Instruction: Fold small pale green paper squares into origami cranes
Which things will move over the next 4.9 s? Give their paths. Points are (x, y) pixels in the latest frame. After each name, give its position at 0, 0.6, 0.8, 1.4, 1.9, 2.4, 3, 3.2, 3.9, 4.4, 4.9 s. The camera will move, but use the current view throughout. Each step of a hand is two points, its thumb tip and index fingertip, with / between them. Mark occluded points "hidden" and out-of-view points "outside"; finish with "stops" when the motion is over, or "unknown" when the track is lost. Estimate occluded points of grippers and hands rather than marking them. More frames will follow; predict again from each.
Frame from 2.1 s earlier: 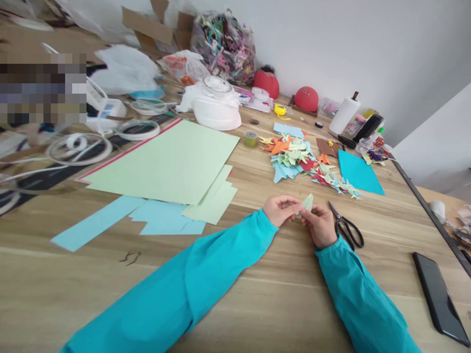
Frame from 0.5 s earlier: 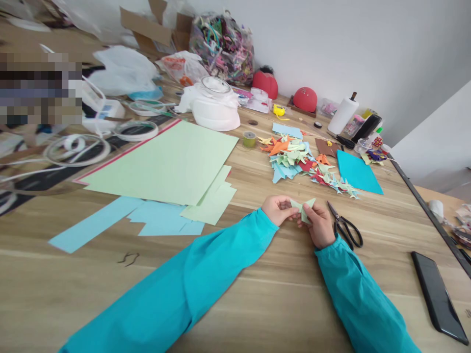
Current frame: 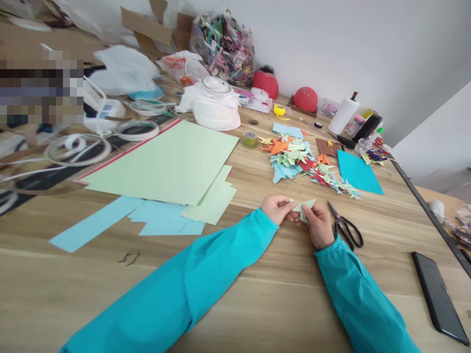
left hand: (302, 203)/(297, 207) (307, 216)/(302, 209) (306, 218)/(300, 209) (300, 199)/(297, 209) (305, 213)/(301, 206) (305, 217)/(304, 211) (306, 213)/(304, 205) (306, 218)/(306, 206) (302, 214)/(309, 208) (304, 215)/(309, 209) (303, 214)/(309, 216)

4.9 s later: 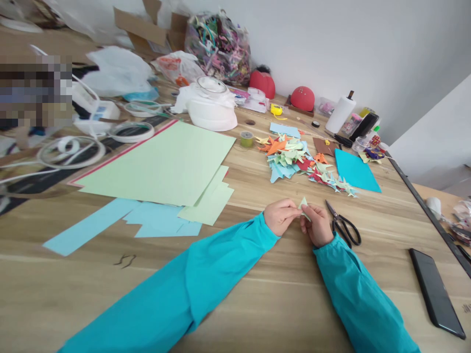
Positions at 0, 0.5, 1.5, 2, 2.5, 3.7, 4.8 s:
left hand: (300, 213)/(306, 215) (303, 216)/(307, 212) (302, 215)/(306, 215) (299, 208)/(301, 200) (299, 208)/(299, 207) (297, 198)/(294, 198) (299, 202)/(295, 205)

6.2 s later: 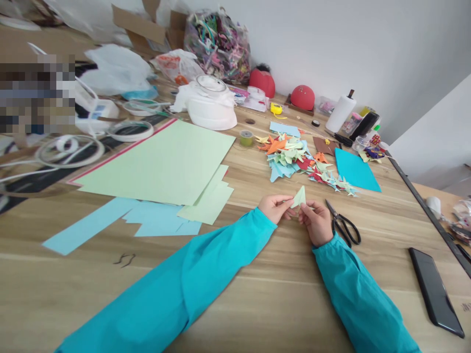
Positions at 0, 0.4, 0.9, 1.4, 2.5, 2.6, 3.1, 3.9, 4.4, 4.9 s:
right hand: (302, 205)/(302, 207) (303, 204)/(301, 206) (297, 208)/(297, 208) (300, 207)/(303, 205) (306, 202)/(308, 196) (307, 201)/(309, 196) (307, 204)/(307, 201) (298, 209)/(305, 203) (300, 206)/(301, 214) (299, 206)/(299, 215)

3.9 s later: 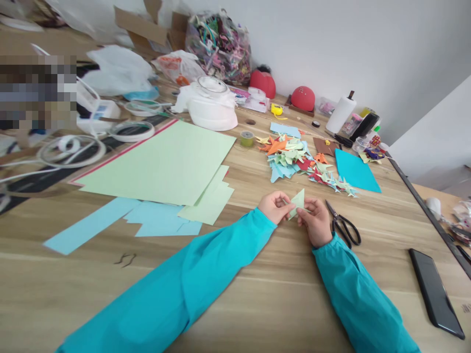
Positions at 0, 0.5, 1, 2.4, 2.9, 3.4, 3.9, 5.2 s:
pale green origami piece: (297, 203) (297, 206) (297, 205) (297, 203) (297, 205) (296, 200) (292, 199) (285, 190)
left hand: (298, 206)/(289, 203) (301, 206)/(289, 198) (300, 207)/(293, 198) (295, 201)/(292, 201) (285, 188)/(291, 195) (298, 202)/(293, 202) (296, 201)/(291, 201) (289, 193)/(286, 186)
right hand: (298, 209)/(305, 203) (300, 206)/(301, 214) (299, 207)/(299, 215) (302, 207)/(303, 214) (305, 203)/(304, 208) (298, 209)/(295, 212) (291, 214)/(291, 217) (293, 212)/(291, 218)

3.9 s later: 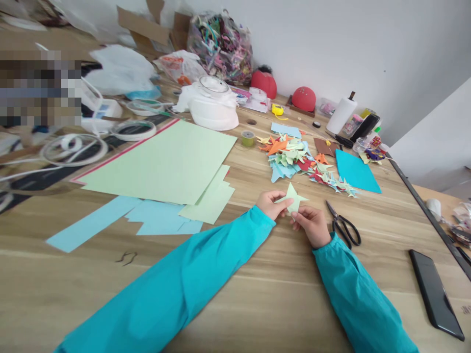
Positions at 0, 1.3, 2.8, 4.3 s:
pale green origami piece: (293, 199) (286, 191) (285, 185) (289, 184)
black-handled scissors: (341, 224) (341, 224) (316, 206) (302, 226)
left hand: (296, 201)/(292, 201) (290, 193)/(287, 186) (287, 188)/(282, 182) (290, 185)/(286, 180)
right hand: (292, 214)/(291, 217) (293, 212)/(291, 218) (322, 201)/(308, 195) (295, 223)/(288, 219)

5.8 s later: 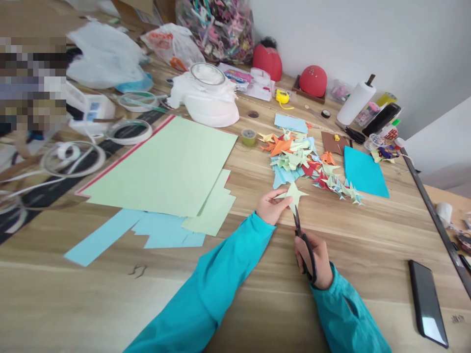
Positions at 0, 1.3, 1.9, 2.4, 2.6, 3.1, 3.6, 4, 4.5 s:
pale green origami piece: (294, 194) (292, 192) (291, 193) (291, 193) (291, 193) (282, 189) (294, 197) (299, 205) (310, 208)
black-handled scissors: (302, 243) (301, 243) (302, 244) (305, 245) (305, 243) (316, 236) (333, 218) (341, 227) (341, 227)
left hand: (294, 199)/(290, 190) (292, 197)/(288, 190) (292, 197)/(288, 190) (293, 197)/(286, 190) (293, 198)/(286, 189) (287, 195)/(279, 185) (296, 203)/(290, 192) (302, 208)/(296, 202) (301, 209)/(290, 207)
right hand: (295, 239)/(290, 230) (292, 241)/(289, 228) (293, 241)/(288, 230) (292, 240)/(288, 230) (291, 240)/(288, 230) (307, 231)/(307, 218) (329, 226)/(331, 214) (306, 229)/(309, 219) (322, 225)/(318, 223)

